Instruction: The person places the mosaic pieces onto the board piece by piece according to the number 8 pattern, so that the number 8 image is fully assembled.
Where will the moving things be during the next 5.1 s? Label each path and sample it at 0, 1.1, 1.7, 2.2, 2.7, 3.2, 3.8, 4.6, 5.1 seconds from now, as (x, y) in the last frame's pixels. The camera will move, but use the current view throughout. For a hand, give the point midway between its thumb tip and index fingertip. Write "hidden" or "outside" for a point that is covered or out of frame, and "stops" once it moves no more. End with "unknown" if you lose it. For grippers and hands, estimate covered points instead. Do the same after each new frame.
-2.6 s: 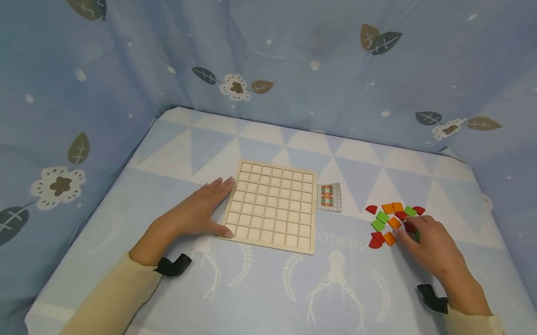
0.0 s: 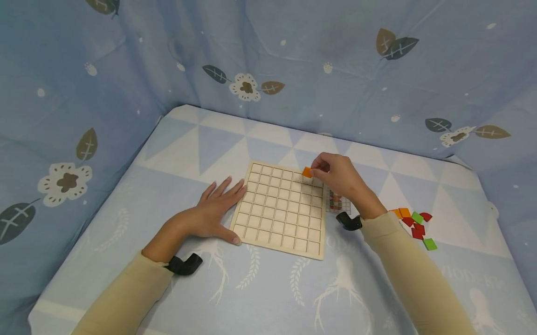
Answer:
orange square tile: (308, 172) (287, 174) stops
red quarter-circle tile: (377, 212) (377, 212) (377, 212) (377, 212) (376, 210) (377, 213) (344, 185) (297, 174) (296, 176)
right hand: (310, 172) (287, 172) (323, 191) (376, 208) (375, 213) (375, 216) (345, 188) (296, 172) (297, 176)

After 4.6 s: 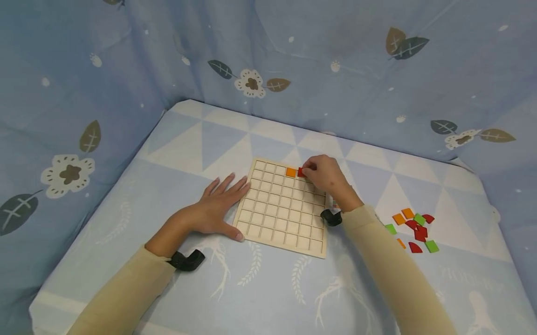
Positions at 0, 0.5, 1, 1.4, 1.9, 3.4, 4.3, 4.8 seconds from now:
green square tile: (386, 231) (386, 231) (386, 231) (386, 231) (383, 230) (299, 181) stops
right hand: (300, 170) (301, 174) (346, 193) (381, 219) (380, 232) (297, 179) (298, 181) (308, 198)

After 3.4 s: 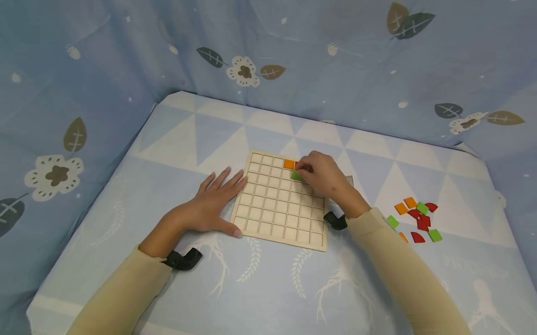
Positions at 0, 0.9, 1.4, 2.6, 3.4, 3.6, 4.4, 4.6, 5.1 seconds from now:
red quarter-circle tile: hidden hidden hidden (387, 234) (387, 233) (380, 235) (313, 191) (301, 188) (296, 186)
right hand: (294, 172) (295, 174) (306, 192) (384, 235) (380, 238) (378, 235) (314, 189) (301, 185) (297, 185)

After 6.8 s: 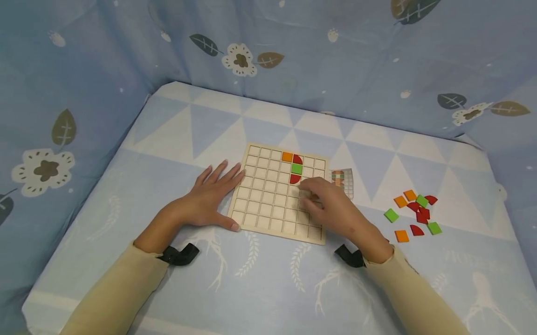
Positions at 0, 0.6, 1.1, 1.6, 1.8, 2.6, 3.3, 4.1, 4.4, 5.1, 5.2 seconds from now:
green square tile: (391, 215) (391, 215) (387, 215) (384, 216) (383, 216) (381, 217) (380, 216) (377, 221) stops
orange square tile: (402, 236) (402, 236) (402, 236) (402, 236) (402, 236) (402, 236) (402, 236) (402, 236) (404, 241) (386, 219) (368, 211)
right hand: (300, 195) (379, 207) (387, 217) (385, 220) (384, 220) (384, 222) (383, 220) (389, 234) (397, 240) (377, 217) (364, 210)

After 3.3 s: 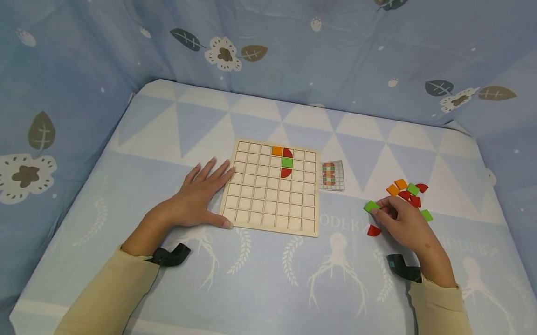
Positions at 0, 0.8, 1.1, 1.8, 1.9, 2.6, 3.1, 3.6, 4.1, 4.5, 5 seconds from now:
orange square tile: (393, 228) (393, 228) (395, 230) (376, 210) (357, 203) (275, 172) stops
right hand: (374, 210) (380, 225) (388, 230) (368, 208) (355, 202) (273, 168) (267, 168) (267, 169) (294, 185) (364, 202) (367, 214)

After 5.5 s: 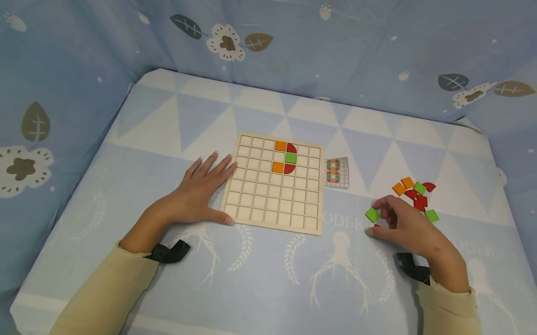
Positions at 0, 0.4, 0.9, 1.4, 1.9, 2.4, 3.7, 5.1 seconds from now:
red quarter-circle tile: (380, 227) (382, 224) (381, 221) (379, 219) (361, 203) (299, 170) (263, 162) (267, 164)
right hand: (369, 221) (371, 222) (376, 224) (378, 224) (361, 204) (300, 170) (261, 166) (374, 212)

